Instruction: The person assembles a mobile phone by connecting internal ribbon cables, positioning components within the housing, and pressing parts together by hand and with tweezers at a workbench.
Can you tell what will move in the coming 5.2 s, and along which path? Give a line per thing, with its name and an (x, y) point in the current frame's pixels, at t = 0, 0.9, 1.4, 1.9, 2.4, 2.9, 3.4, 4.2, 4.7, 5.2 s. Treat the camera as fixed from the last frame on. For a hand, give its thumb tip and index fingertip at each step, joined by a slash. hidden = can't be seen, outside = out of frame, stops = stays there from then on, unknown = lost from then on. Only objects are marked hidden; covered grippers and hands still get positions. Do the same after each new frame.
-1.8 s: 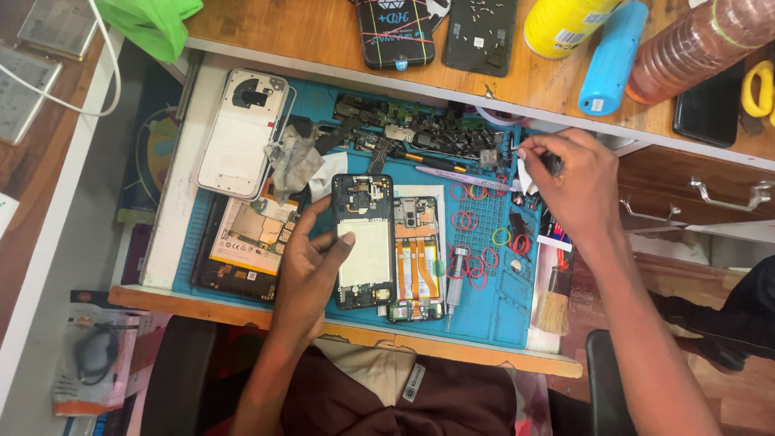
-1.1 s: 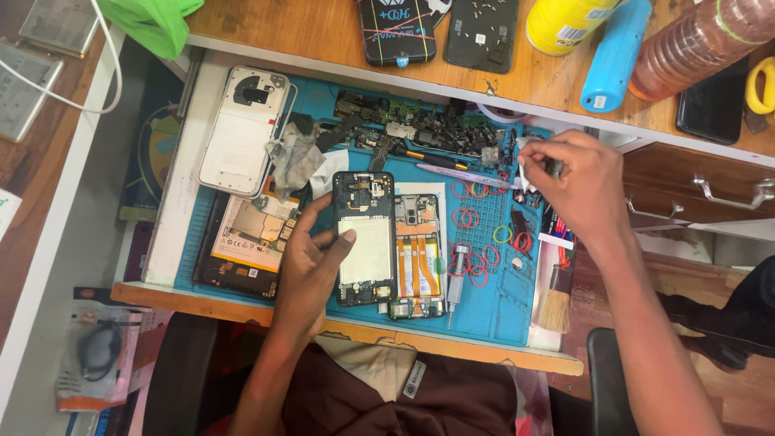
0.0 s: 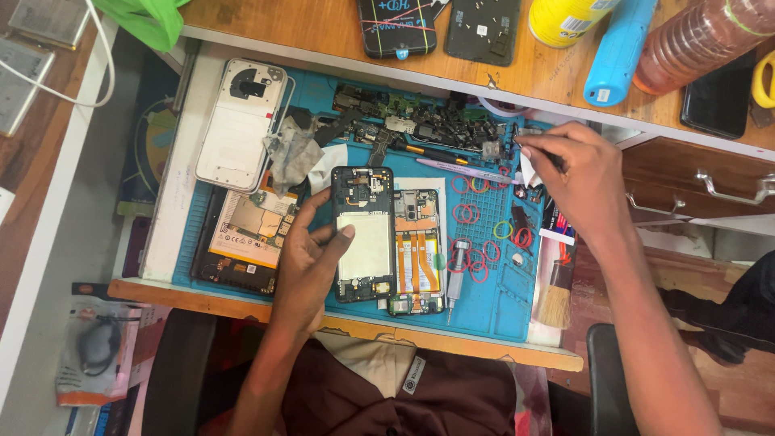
right hand: (526, 154)/(525, 135) (525, 163)/(523, 148) (523, 157)/(519, 136) (510, 158)/(513, 146) (530, 145)/(537, 140) (520, 150)/(521, 137) (517, 154)/(511, 140) (528, 155)/(506, 145) (541, 153)/(507, 143) (534, 144)/(512, 139)

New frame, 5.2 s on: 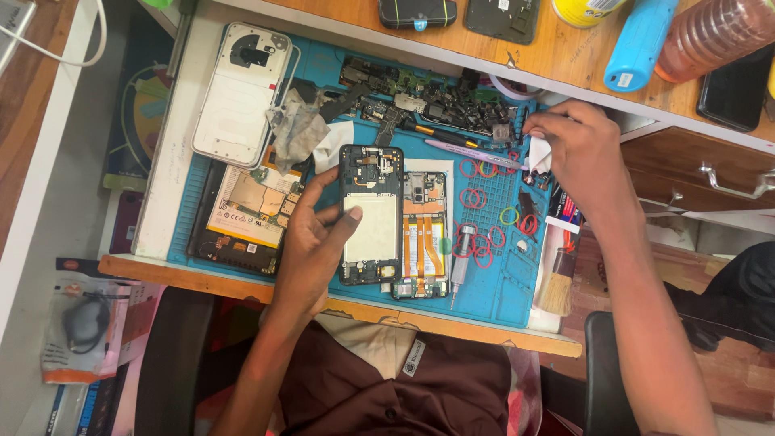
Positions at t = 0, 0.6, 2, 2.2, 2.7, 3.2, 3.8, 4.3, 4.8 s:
right hand: (552, 127)/(530, 121) (557, 141)/(528, 129) (545, 140)/(527, 126) (541, 146)/(526, 132) (556, 137)/(524, 121) (566, 129)/(534, 118) (536, 129)/(539, 120) (535, 138)/(533, 125) (537, 137)/(529, 124)

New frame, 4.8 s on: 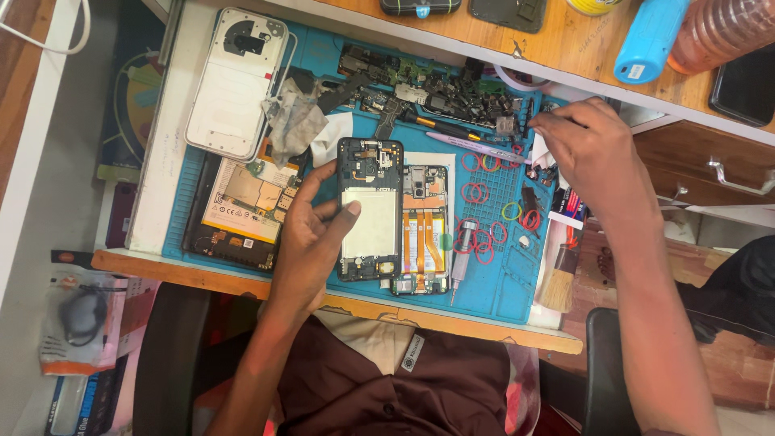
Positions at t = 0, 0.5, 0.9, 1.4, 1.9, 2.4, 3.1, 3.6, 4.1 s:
small white wipe: (541, 150) (541, 150) (541, 150) (541, 150) (541, 150) (541, 150) (541, 150) (534, 161) (530, 165)
right hand: (544, 132)/(536, 119) (564, 133)/(533, 122) (538, 133)/(537, 125) (539, 131)/(543, 120) (536, 134)/(538, 121) (543, 138)/(532, 126) (529, 149)/(527, 128) (527, 144)/(525, 125) (523, 150)/(522, 131)

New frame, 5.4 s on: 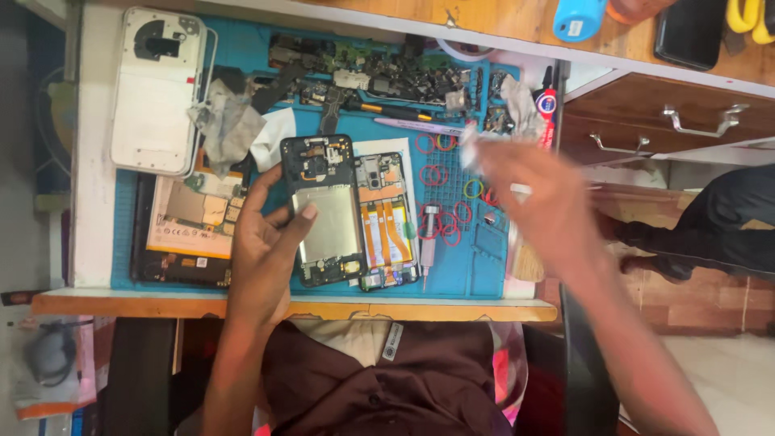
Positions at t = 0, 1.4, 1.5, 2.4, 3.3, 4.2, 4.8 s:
black phone housing with silver plate: (325, 210) (324, 212) (323, 213) (323, 214) (322, 216) (347, 239) (403, 269)
small white wipe: (470, 145) (447, 171) stops
metal tweezers: hidden (536, 133) (533, 131) (533, 116) (526, 229) hidden hidden
left hand: (312, 211)/(291, 167) (311, 213)/(292, 168) (311, 212)/(292, 169) (309, 212)/(292, 171) (308, 215)/(290, 171) (342, 265)/(307, 190) (396, 306)/(351, 216)
right hand: (489, 172)/(480, 153) (518, 128)/(530, 121) (515, 128)/(525, 119) (515, 109)/(523, 102) (528, 240)/(535, 225) (484, 195)/(489, 192) (488, 225)/(487, 206)

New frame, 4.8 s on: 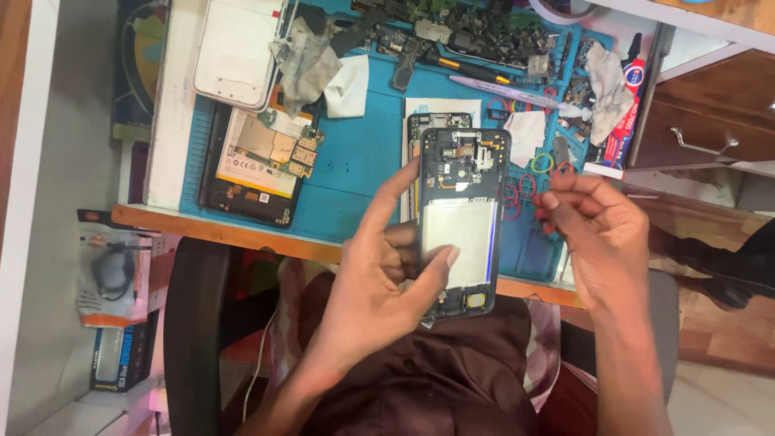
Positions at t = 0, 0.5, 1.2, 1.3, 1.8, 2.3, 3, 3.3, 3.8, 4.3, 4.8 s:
black phone housing with silver plate: (461, 223) (474, 246) (415, 221) (415, 221) (429, 231) (443, 234) (443, 237) (472, 246) (469, 222) (465, 215) (472, 216)
left hand: (448, 259)/(415, 162) (456, 276)/(422, 172) (411, 243)/(374, 162) (410, 245)/(374, 164) (417, 258)/(388, 170) (436, 272)/(397, 172) (436, 279)/(395, 182) (453, 294)/(417, 187) (476, 318)/(418, 189) (475, 325)/(420, 194) (478, 331)/(424, 192)
right hand: (551, 200)/(552, 181) (536, 207)/(538, 194) (565, 113)/(575, 79) (558, 135)/(553, 121) (522, 196)/(529, 187) (522, 189)/(531, 190) (518, 194)/(523, 187) (574, 196)/(585, 181) (484, 225)/(473, 204) (465, 231)/(476, 224) (469, 236)/(475, 227)

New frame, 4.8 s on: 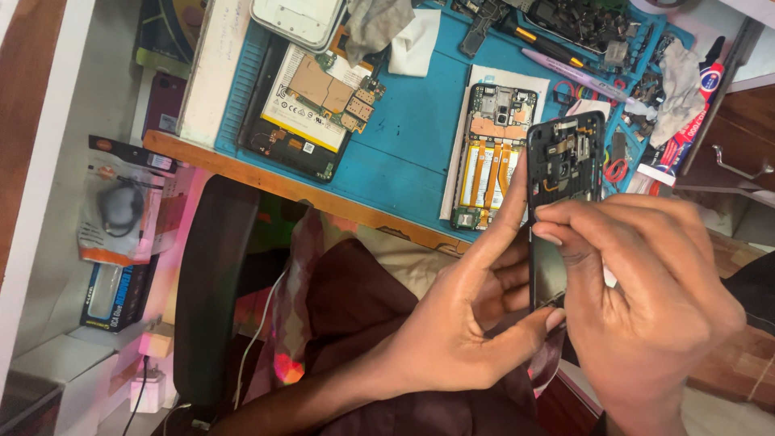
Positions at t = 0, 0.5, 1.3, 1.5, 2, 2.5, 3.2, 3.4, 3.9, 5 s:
black phone housing with silver plate: (564, 200) (568, 227) (579, 241) (575, 229) (573, 220) (575, 224) (533, 220) (514, 224) (505, 247) (409, 197)
left hand: (548, 323)/(509, 167) (559, 337)/(527, 171) (561, 349)/(542, 177) (564, 345)/(546, 180) (559, 339)/(537, 170) (552, 322)/(507, 166) (501, 255)/(459, 159) (469, 215)/(449, 149) (457, 207)/(451, 154) (334, 197)/(355, 123)
right hand: (550, 222)/(565, 213) (549, 223)/(563, 201) (551, 243)/(576, 221) (558, 243)/(580, 226) (555, 228)/(572, 220) (654, 229)/(669, 183) (583, 237)/(608, 193) (555, 238)/(588, 190) (539, 284)/(589, 209) (499, 193)/(551, 161)

